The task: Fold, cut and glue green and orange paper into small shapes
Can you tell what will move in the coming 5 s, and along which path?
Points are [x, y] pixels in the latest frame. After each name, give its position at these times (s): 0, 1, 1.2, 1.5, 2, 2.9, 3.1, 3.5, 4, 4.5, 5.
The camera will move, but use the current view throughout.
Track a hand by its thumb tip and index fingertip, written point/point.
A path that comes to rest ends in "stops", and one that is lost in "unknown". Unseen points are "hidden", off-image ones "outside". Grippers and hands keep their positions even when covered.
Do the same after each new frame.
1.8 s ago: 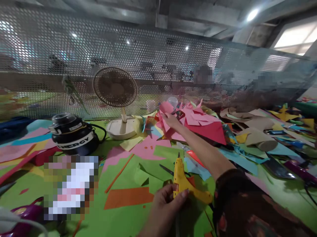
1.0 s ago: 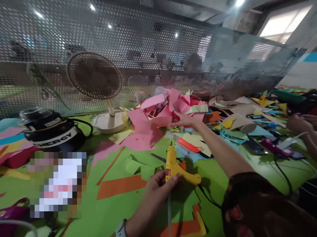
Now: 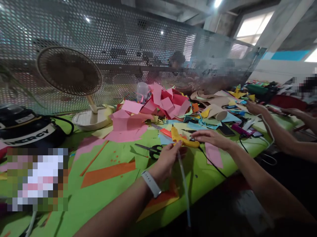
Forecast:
yellow hot glue gun: [180, 138] [191, 138] stops
folded green paper strip: [143, 162] [129, 159] [126, 158] [122, 157] [119, 152] [110, 147] [111, 147] [112, 147] [119, 153] [118, 155] [123, 154]
left hand: [183, 141]/[184, 145] [169, 203]/[161, 222] [122, 160]/[119, 181] [98, 151]/[102, 150] [100, 162]/[97, 159] [92, 151]/[85, 157] [94, 151]/[88, 156] [95, 151]/[89, 156] [113, 157]/[110, 162] [112, 158]/[110, 163] [113, 159]/[111, 164]
right hand: [194, 139]/[189, 138] [142, 165]/[131, 152] [137, 167]/[133, 163] [133, 153]/[135, 154] [126, 143]/[126, 143] [116, 177]/[118, 160] [115, 173]/[116, 160] [125, 141]/[118, 149] [126, 139]/[112, 146] [112, 153]/[105, 147] [117, 154]/[115, 149]

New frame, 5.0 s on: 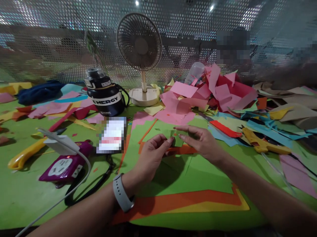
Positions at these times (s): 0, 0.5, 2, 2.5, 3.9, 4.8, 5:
right hand: [178, 136]/[173, 130] [176, 137]/[172, 134] [179, 138]/[175, 136] [181, 139]/[172, 140] [180, 136]/[179, 137] stops

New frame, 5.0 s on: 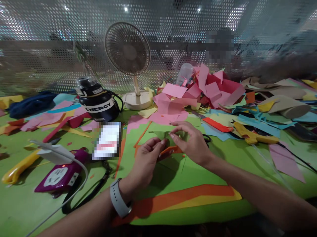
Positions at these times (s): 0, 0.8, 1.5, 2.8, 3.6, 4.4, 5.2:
left hand: [170, 141]/[165, 143] [157, 133]/[152, 137] [165, 137]/[161, 141] [163, 135]/[159, 139] [162, 136]/[161, 140] [163, 138]/[158, 141] [157, 131]/[157, 128]
right hand: [172, 134]/[172, 135] [185, 168]/[182, 150] [192, 130]/[176, 129] [194, 126]/[176, 128] [162, 138]/[158, 126] [169, 131]/[165, 123] [172, 132]/[167, 125]

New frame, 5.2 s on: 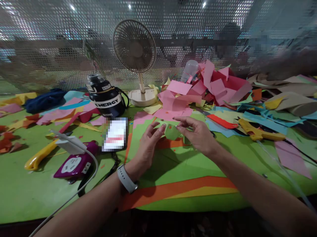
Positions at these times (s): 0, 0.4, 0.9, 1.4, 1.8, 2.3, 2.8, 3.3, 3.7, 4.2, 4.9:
yellow hot glue gun: [254, 132] [254, 132] [254, 132] [254, 132] [251, 131] [248, 131] [272, 108] [192, 127] stops
folded green paper strip: [171, 131] [172, 128] [175, 133] [178, 134] [180, 134] [178, 131] [173, 125] [163, 124] stops
left hand: [163, 125]/[162, 123] [156, 120]/[155, 130] [175, 136]/[173, 139] [179, 138]/[172, 141] [171, 134]/[163, 133] [168, 130]/[161, 131] [165, 128]/[162, 128] [166, 126]/[164, 128] stops
right hand: [177, 127]/[172, 120] [179, 123]/[177, 119] [176, 124]/[173, 118] [179, 118]/[175, 114] [235, 125]/[226, 121] [260, 138]/[248, 129] [258, 114]/[254, 120] [182, 136]/[179, 132] [181, 137]/[177, 136] [182, 137]/[179, 139] [183, 135]/[179, 136]

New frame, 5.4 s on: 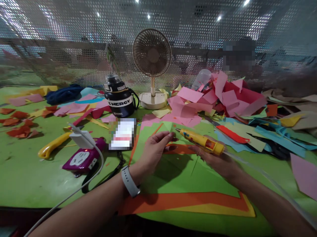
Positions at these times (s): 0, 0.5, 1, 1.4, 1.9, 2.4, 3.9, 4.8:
yellow hot glue gun: [201, 141] [200, 144] [199, 146] [195, 149] [201, 144] [202, 144] [283, 156] [269, 158]
folded green paper strip: [171, 130] [172, 130] [172, 130] [171, 131] [172, 129] [172, 129] [178, 134] [168, 121]
left hand: [176, 134]/[175, 136] [177, 135]/[175, 135] [177, 135]/[175, 135] [176, 135]/[175, 136] [177, 135]/[174, 136] [176, 135]/[175, 136] [172, 133]/[169, 132] [160, 125]/[156, 125]

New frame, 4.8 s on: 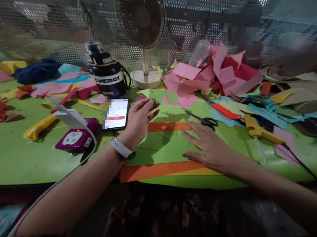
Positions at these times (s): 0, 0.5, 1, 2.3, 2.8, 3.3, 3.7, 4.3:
folded green paper strip: [163, 97] [165, 102] [171, 109] [179, 115] [182, 118] stops
left hand: [156, 101]/[151, 101] [161, 104]/[158, 105] [172, 112]/[172, 113] [178, 115]/[177, 116] [179, 115]/[178, 119] stops
right hand: [185, 154]/[181, 131] [180, 140]/[174, 127] [188, 106]/[176, 102] [184, 112]/[184, 94] [184, 113]/[182, 97] [184, 112]/[181, 99] [182, 113]/[183, 98] [183, 115]/[183, 98]

